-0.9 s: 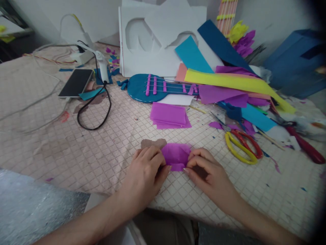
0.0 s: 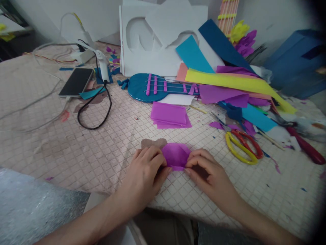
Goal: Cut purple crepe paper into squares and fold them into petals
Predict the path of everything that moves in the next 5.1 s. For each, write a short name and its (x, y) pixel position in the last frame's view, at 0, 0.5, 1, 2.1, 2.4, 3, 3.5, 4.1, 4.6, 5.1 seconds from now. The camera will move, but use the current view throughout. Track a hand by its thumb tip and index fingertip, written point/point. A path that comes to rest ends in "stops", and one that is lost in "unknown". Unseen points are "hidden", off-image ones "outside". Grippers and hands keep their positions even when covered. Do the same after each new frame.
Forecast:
left hand: (167, 167)/(166, 170) (167, 164)/(165, 168) (166, 164)/(164, 167) (169, 166)/(171, 165) (164, 164)/(170, 164) (162, 165)/(169, 169) (154, 151)/(160, 146) (162, 145)/(170, 141) (172, 145)/(177, 141) (178, 146)/(180, 146)
right hand: (189, 168)/(188, 170) (188, 166)/(188, 170) (188, 166)/(188, 169) (184, 168)/(183, 166) (189, 167)/(184, 166) (196, 168)/(189, 167) (200, 150)/(195, 150) (190, 153)/(188, 151) (189, 152)/(188, 150) (190, 147)/(189, 147)

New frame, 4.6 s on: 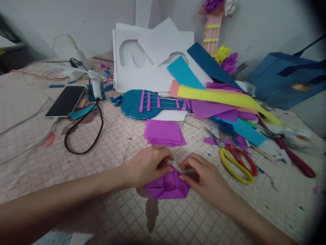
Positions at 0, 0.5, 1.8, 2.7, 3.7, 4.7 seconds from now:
purple crepe paper piece: (168, 184) (171, 186) (175, 172) (176, 171) (178, 178) (178, 184)
left hand: (167, 168)/(172, 163) (173, 169)/(175, 169) (152, 192)/(159, 176) (165, 166)/(161, 164) (162, 185)/(161, 184) (166, 190)/(167, 188)
right hand: (185, 174)/(184, 172) (186, 170)/(185, 170) (186, 193)/(182, 195) (189, 193)/(183, 191) (195, 194)/(188, 194) (195, 197)/(188, 195)

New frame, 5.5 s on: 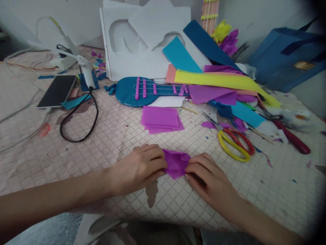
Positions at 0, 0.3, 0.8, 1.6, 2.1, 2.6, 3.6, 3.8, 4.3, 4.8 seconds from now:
left hand: (164, 171)/(168, 171) (165, 167)/(166, 170) (164, 169)/(165, 168) (163, 167)/(163, 170) (159, 170)/(162, 174) (160, 170)/(164, 173) (162, 170)/(163, 170) stops
right hand: (189, 174)/(186, 176) (190, 171)/(186, 174) (193, 174)/(190, 170) (197, 176)/(190, 171) (196, 177)/(187, 172) (197, 185)/(187, 180) (188, 174)/(186, 177) (188, 175)/(187, 178) (187, 172)/(187, 176) (185, 170)/(187, 175)

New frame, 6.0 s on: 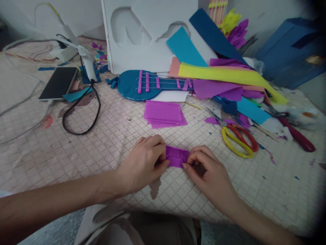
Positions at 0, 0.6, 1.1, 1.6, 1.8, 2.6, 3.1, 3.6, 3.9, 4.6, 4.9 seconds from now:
left hand: (165, 159)/(162, 162) (163, 159)/(171, 162) (162, 158)/(167, 159) (160, 159)/(167, 151) (163, 159)/(173, 152) (166, 162)/(170, 159) (166, 164)/(169, 164) (169, 165)/(170, 164) (170, 163)/(175, 159) (168, 148)/(172, 151) (169, 147)/(171, 151)
right hand: (188, 163)/(189, 166) (189, 164)/(184, 167) (191, 166)/(184, 167) (191, 168)/(181, 154) (190, 168)/(179, 157) (191, 171)/(181, 166) (192, 172)/(182, 167) (188, 168)/(181, 163) (189, 162)/(182, 161) (189, 152)/(188, 156) (188, 149)/(188, 154)

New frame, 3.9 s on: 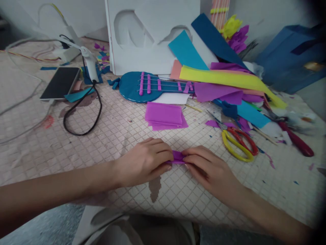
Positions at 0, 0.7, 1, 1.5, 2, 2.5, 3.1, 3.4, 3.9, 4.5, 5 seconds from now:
purple crepe paper piece: (178, 157) (179, 155) (178, 153) (178, 155) (177, 153) (176, 154) (175, 149) (172, 146) (166, 145) (174, 141) (174, 139)
left hand: (171, 166)/(175, 162) (169, 151)/(172, 154) (170, 150)/(171, 153) (173, 149)/(169, 157) (171, 146)/(169, 153) (170, 147)/(168, 152) (167, 136)/(171, 135) (174, 146)/(172, 139) (163, 142)/(168, 144) (176, 132)/(170, 135) (170, 122)/(169, 133)
right hand: (189, 165)/(183, 164) (190, 154)/(188, 159) (188, 151)/(188, 157) (186, 155)/(185, 158) (186, 152)/(186, 156) (186, 154)/(186, 155) (189, 154)/(189, 155) (186, 153)/(184, 149) (173, 150)/(173, 152) (176, 142)/(180, 150) (176, 143)/(178, 150)

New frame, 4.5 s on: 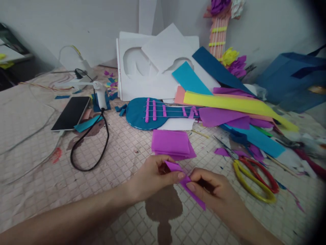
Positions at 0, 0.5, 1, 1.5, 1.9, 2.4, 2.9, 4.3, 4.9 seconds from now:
purple crepe paper piece: (185, 182) (185, 180) (183, 189) (186, 185) (186, 181) (184, 186) (181, 183) (185, 178) (216, 179)
left hand: (187, 176)/(180, 175) (181, 164)/(179, 172) (188, 182)/(178, 177) (178, 162)/(177, 170) (180, 168)/(177, 174) (185, 175)/(176, 176) (181, 172)/(175, 173) (185, 172)/(181, 172) (206, 174)/(205, 177)
right hand: (187, 183)/(192, 193) (187, 184)/(190, 192) (186, 187)/(187, 193) (189, 184)/(191, 191) (190, 182)/(191, 188) (188, 185)/(189, 191) (185, 188)/(188, 193) (195, 184)/(196, 189) (241, 184)/(233, 185)

